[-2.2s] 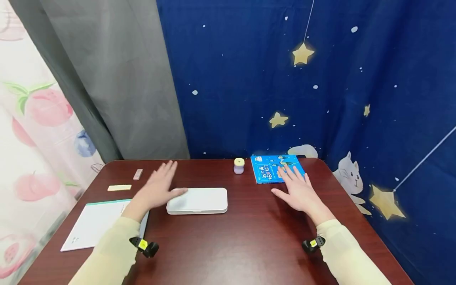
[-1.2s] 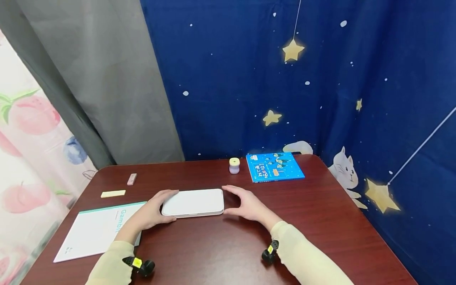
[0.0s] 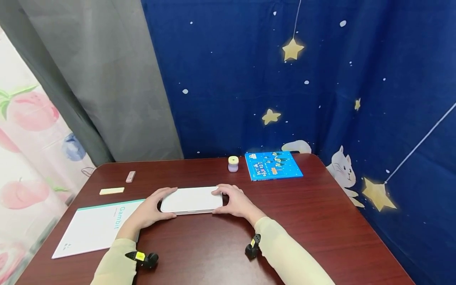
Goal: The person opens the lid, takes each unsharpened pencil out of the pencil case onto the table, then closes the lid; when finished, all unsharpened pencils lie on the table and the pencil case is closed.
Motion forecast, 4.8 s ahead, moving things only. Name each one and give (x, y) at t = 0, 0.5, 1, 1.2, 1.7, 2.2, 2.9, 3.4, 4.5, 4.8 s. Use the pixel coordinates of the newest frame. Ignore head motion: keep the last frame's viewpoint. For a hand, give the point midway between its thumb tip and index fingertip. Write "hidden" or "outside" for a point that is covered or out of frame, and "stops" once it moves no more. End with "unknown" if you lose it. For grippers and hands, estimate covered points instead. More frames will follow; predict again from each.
white pencil case lid: (192, 199) (192, 199) (192, 199) (192, 199) (192, 199) (191, 197) (193, 180) stops
left hand: (173, 201) (172, 201) (172, 202) (172, 202) (172, 202) (172, 202) (164, 194) (169, 196) stops
right hand: (208, 203) (207, 204) (207, 202) (207, 202) (207, 202) (208, 199) (214, 178) (215, 178) (210, 195) (208, 196)

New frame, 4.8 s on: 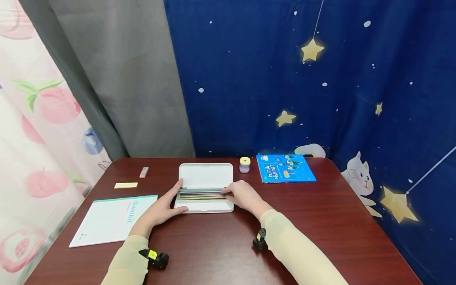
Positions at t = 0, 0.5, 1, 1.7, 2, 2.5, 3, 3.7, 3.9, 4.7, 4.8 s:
green pencil: (204, 196) (203, 194) (231, 184) (262, 190) (263, 190) (262, 188) (258, 186) stops
right hand: (219, 196) (217, 195) (244, 186) (273, 189) (273, 189) (273, 188) (267, 177) (222, 186) (217, 191) (214, 196) (214, 195)

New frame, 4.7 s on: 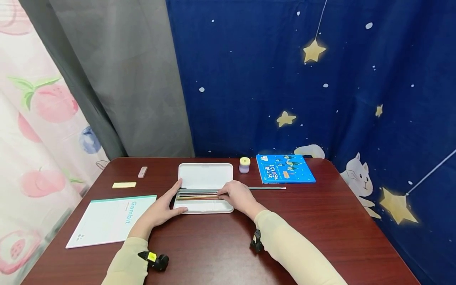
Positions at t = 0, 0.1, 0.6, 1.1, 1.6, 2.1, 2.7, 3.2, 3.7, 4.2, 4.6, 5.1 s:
yellow pencil: (202, 197) (203, 197) (227, 183) (255, 182) (261, 192) (263, 192) (265, 191) (265, 191) (261, 190) stops
right hand: (214, 197) (214, 195) (240, 182) (265, 183) (270, 191) (272, 192) (274, 192) (273, 192) (268, 182) (232, 185) (218, 194) (215, 195)

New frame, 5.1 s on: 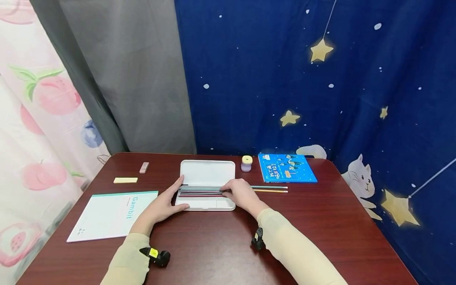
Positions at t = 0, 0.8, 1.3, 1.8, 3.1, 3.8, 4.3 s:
blue-gray pencil: (204, 192) (229, 185) (258, 189) (266, 193) stops
right hand: (217, 192) (242, 187) (268, 192) (275, 196) (244, 182) (219, 192) (217, 193)

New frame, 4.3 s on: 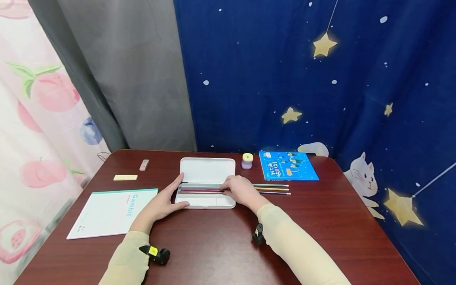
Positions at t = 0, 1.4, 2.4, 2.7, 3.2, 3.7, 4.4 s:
pink pencil: (204, 192) (236, 182) (268, 195) (268, 195) (268, 195) (271, 198) (271, 198)
right hand: (217, 191) (249, 183) (278, 196) (278, 197) (277, 198) (263, 184) (222, 189)

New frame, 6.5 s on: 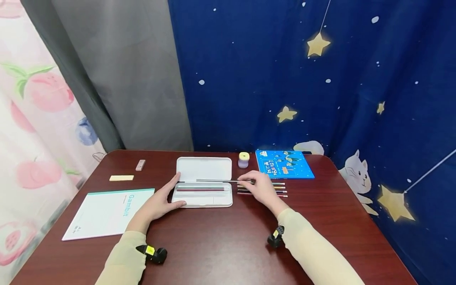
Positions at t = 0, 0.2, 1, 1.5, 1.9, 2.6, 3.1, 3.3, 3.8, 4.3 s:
dark gray pencil: (221, 180) (234, 179) (259, 197) (261, 199) stops
right hand: (235, 181) (248, 181) (271, 196) (273, 200) (273, 201) (267, 194) (234, 187) (223, 187) (215, 189) (214, 189)

